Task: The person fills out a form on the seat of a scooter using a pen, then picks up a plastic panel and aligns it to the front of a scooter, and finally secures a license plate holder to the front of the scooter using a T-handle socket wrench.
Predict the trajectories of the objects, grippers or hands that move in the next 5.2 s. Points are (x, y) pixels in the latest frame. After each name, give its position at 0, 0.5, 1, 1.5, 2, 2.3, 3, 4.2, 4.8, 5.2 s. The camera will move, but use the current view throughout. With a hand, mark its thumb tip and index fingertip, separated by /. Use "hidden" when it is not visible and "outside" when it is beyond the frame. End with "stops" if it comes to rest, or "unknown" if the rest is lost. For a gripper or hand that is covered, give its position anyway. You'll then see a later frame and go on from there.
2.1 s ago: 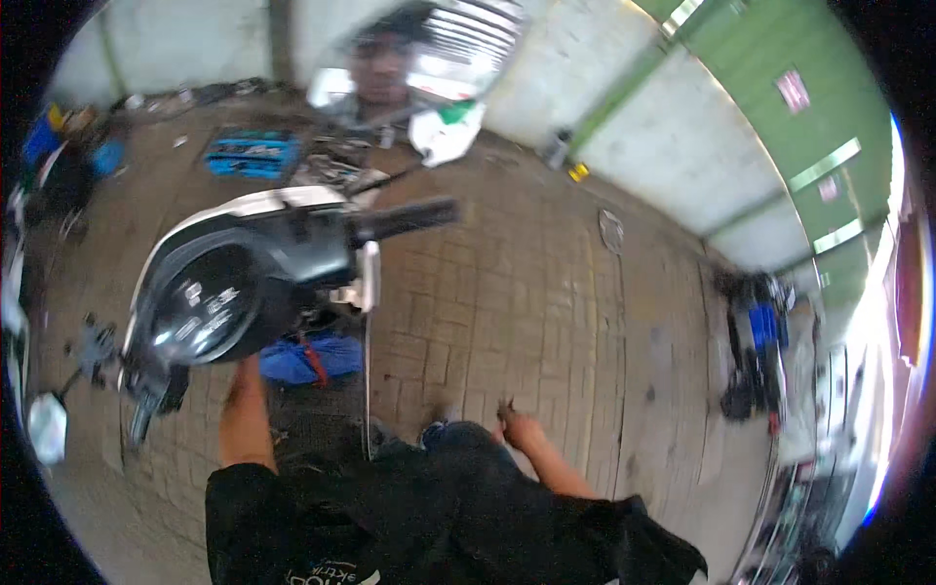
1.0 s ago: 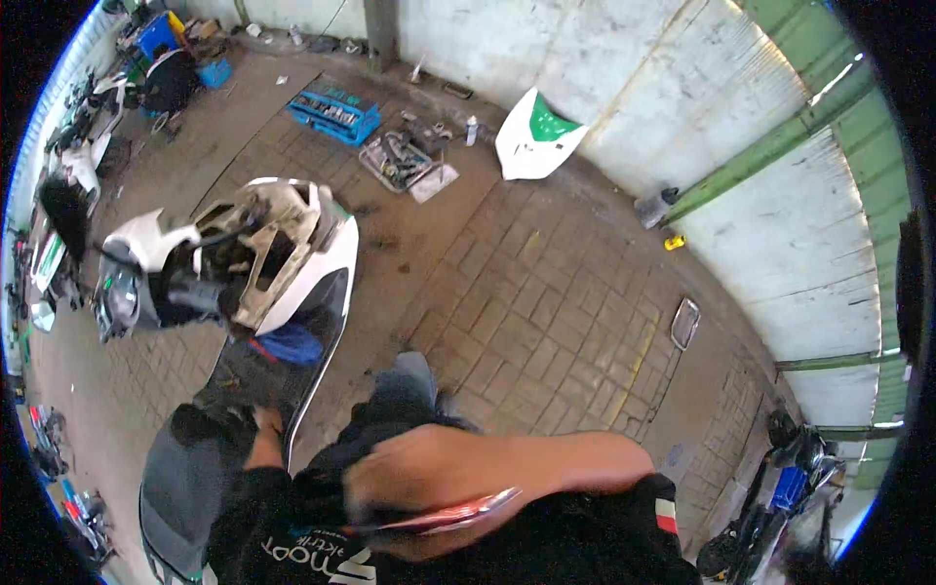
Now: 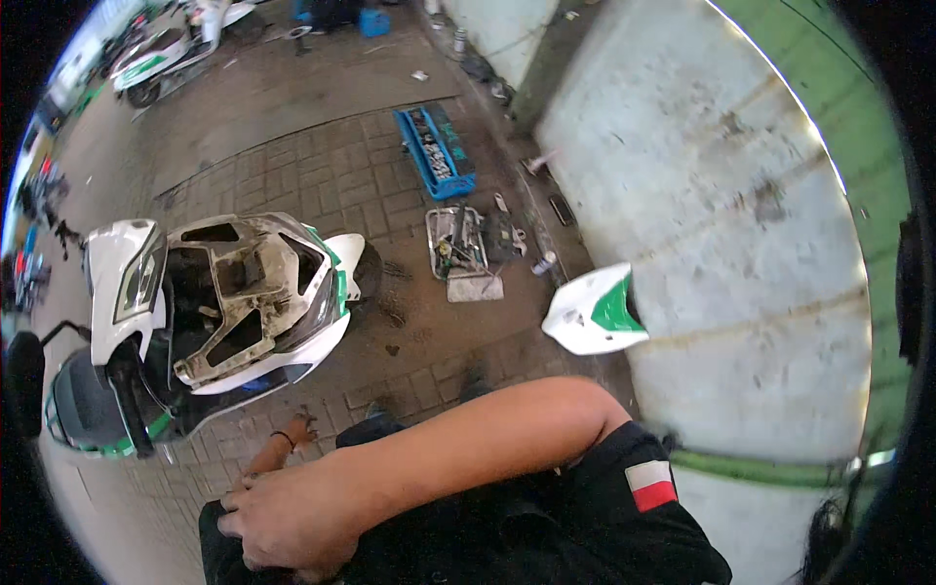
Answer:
white and green plastic scooter panel: (597, 312) (597, 312) (597, 312) (597, 312) (597, 312) (597, 312) (597, 312) (597, 312) (585, 315) (592, 334)
left hand: (321, 433)/(316, 417) (395, 453)/(379, 450) (380, 370)/(371, 379) (456, 381)/(451, 385) (405, 332)/(396, 332) (417, 359)/(404, 358) (418, 362)/(406, 356) (265, 294)/(243, 279) (238, 308)/(221, 293) (342, 297)/(325, 290)
right hand: (304, 561)/(284, 551) (463, 536)/(420, 546) (382, 218)/(375, 225) (356, 229)/(362, 236) (399, 303)/(382, 294) (405, 323)/(388, 307) (402, 316)/(393, 302) (514, 301)/(520, 297) (589, 335)/(595, 336) (611, 327)/(613, 326)

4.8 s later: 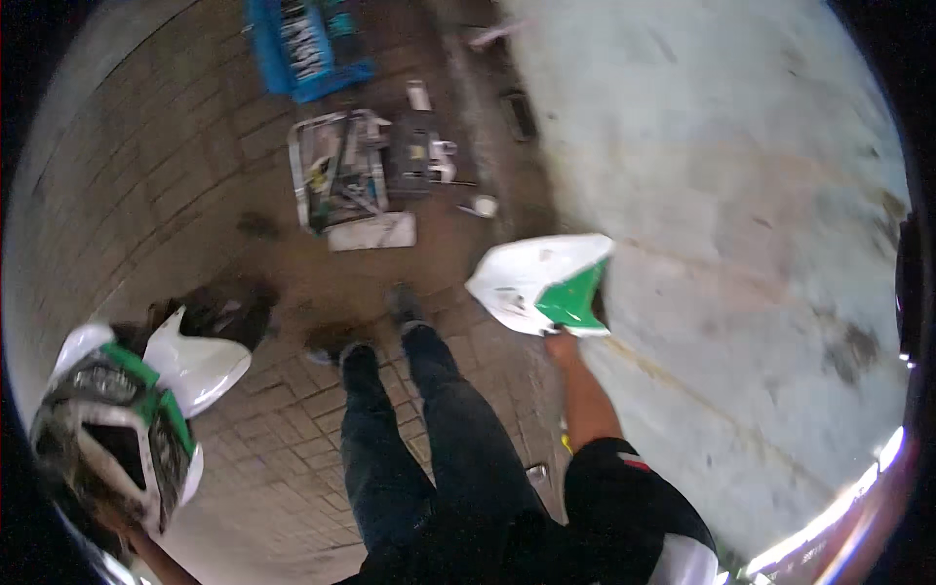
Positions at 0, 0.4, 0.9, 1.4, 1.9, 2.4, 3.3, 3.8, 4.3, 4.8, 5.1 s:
white and green plastic scooter panel: (546, 284) (550, 287) (554, 290) (433, 353) (362, 398) (337, 425) (323, 453) (196, 545) (205, 460) (129, 444) (124, 446)
left hand: (101, 482)/(84, 479) (164, 434)/(146, 425) (325, 271)/(310, 276) (389, 453)/(343, 394) (116, 462)/(97, 457) (109, 470)/(105, 464) (96, 459)/(88, 458) outside (206, 574)/(197, 540) (168, 557)/(169, 545) (167, 560)/(167, 555)
right hand: (544, 332)/(552, 327) (578, 297)/(582, 292) (575, 302)/(589, 294) (498, 359)/(504, 316) (370, 450)/(407, 426) (328, 489)/(350, 455) (327, 505)/(350, 489) (198, 584)/(160, 568) (179, 383)/(183, 317) (131, 385)/(152, 347) (125, 379)/(144, 363)

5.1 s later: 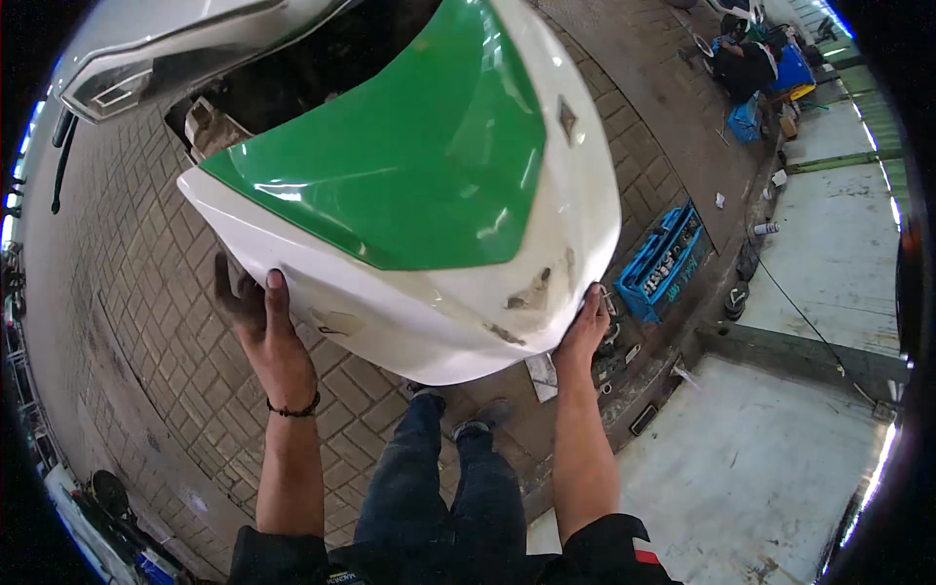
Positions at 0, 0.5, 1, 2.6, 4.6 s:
white and green plastic scooter panel: (431, 197) (399, 162) (407, 141) (445, 116) (491, 192)
left hand: (268, 276)/(236, 250) (292, 220)/(222, 193) (352, 191)/(290, 115) (395, 69)/(323, 6) (444, 250)/(438, 207)
right hand: (597, 285)/(576, 285) (575, 209)/(555, 220) (516, 236)/(563, 235) (499, 294)/(520, 280) (555, 449)/(558, 454)

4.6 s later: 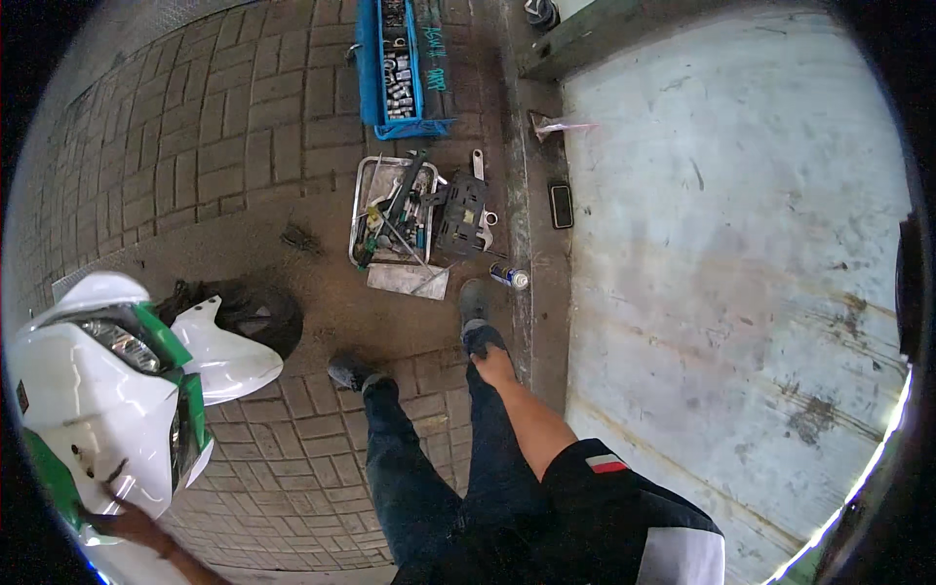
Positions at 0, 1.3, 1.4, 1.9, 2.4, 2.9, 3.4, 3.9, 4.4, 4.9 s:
black license plate holder: (462, 215) (456, 229) (446, 256) (411, 333) (426, 344) (431, 346) (426, 350) (425, 347) (430, 353) (428, 338)
left hand: (120, 484)/(95, 500) (408, 320)/(401, 316) (401, 317)/(394, 314) (395, 338)/(387, 346) (409, 356)/(404, 358) (412, 360)/(412, 355) (411, 361)/(410, 359) (408, 359)/(406, 359) (419, 356)/(417, 358) (416, 343)/(411, 350)
right hand: (468, 353)/(482, 345) (456, 276)/(461, 253) (449, 308)/(453, 286) (417, 382)/(419, 366) (427, 242)/(428, 229) (401, 249)/(397, 237) (390, 252)/(382, 245) (411, 212)/(418, 187) (420, 194)/(424, 180) (421, 191)/(421, 183)

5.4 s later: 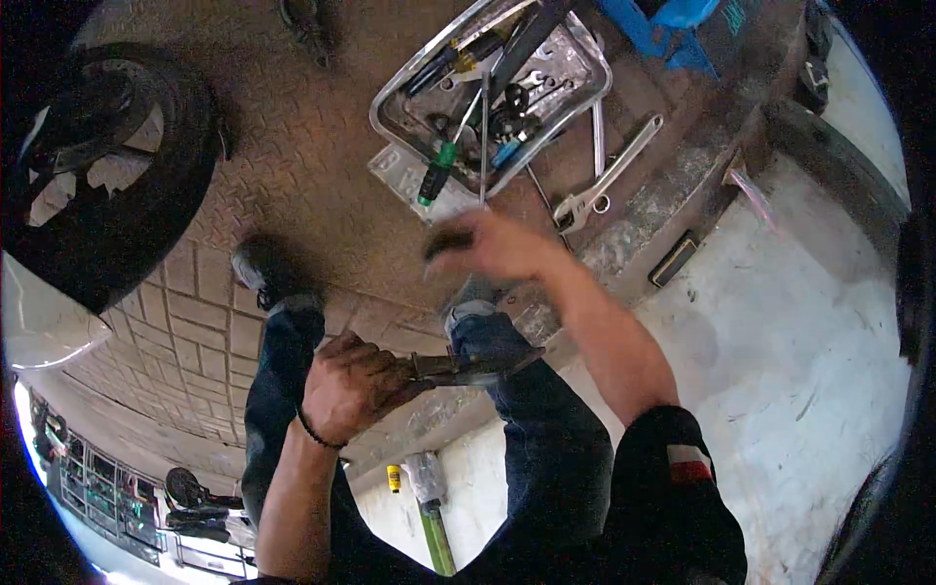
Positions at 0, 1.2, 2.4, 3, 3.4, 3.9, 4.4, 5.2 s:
black license plate holder: (465, 367) (433, 388) (456, 387) (438, 381) (419, 390) (444, 501) (476, 525) (514, 520)
left hand: (415, 389)/(406, 378) (416, 375)/(403, 361) (412, 377)/(401, 361) (412, 379)/(399, 365) (414, 380)/(408, 362) (418, 484)/(427, 460) (399, 517)/(386, 478) (436, 502)/(401, 449)
right hand: (443, 263)/(436, 244) (464, 209)/(474, 185) (435, 321)/(424, 301) (437, 376)/(443, 363) (441, 391)/(431, 350) (453, 491)/(450, 440) (512, 505)/(553, 452) (604, 538)/(591, 471)

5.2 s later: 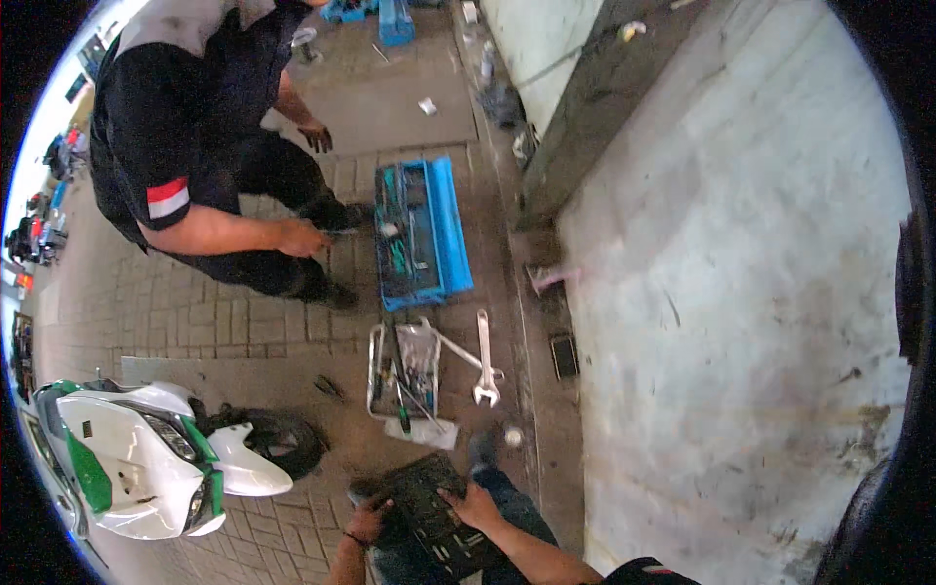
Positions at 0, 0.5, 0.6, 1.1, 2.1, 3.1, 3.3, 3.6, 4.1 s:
black license plate holder: (442, 516) (433, 502) (428, 505) (418, 515) (401, 537) (434, 511) (439, 509) (417, 518) (401, 508)
left hand: (391, 501)/(386, 494) (403, 509)/(405, 498) (398, 510)/(401, 500) (376, 520)/(371, 511) (354, 537)/(358, 532) (388, 521)/(385, 507) (394, 522)/(393, 510) (377, 533)/(374, 524) (366, 528)/(362, 524)
right hand: (440, 488)/(460, 478) (449, 487)/(470, 483) (443, 487)/(463, 484) (414, 492)/(437, 482) (386, 509)/(410, 497) (430, 488)/(452, 484) (459, 472)/(475, 463) (455, 453)/(466, 443) (463, 412)/(466, 404)

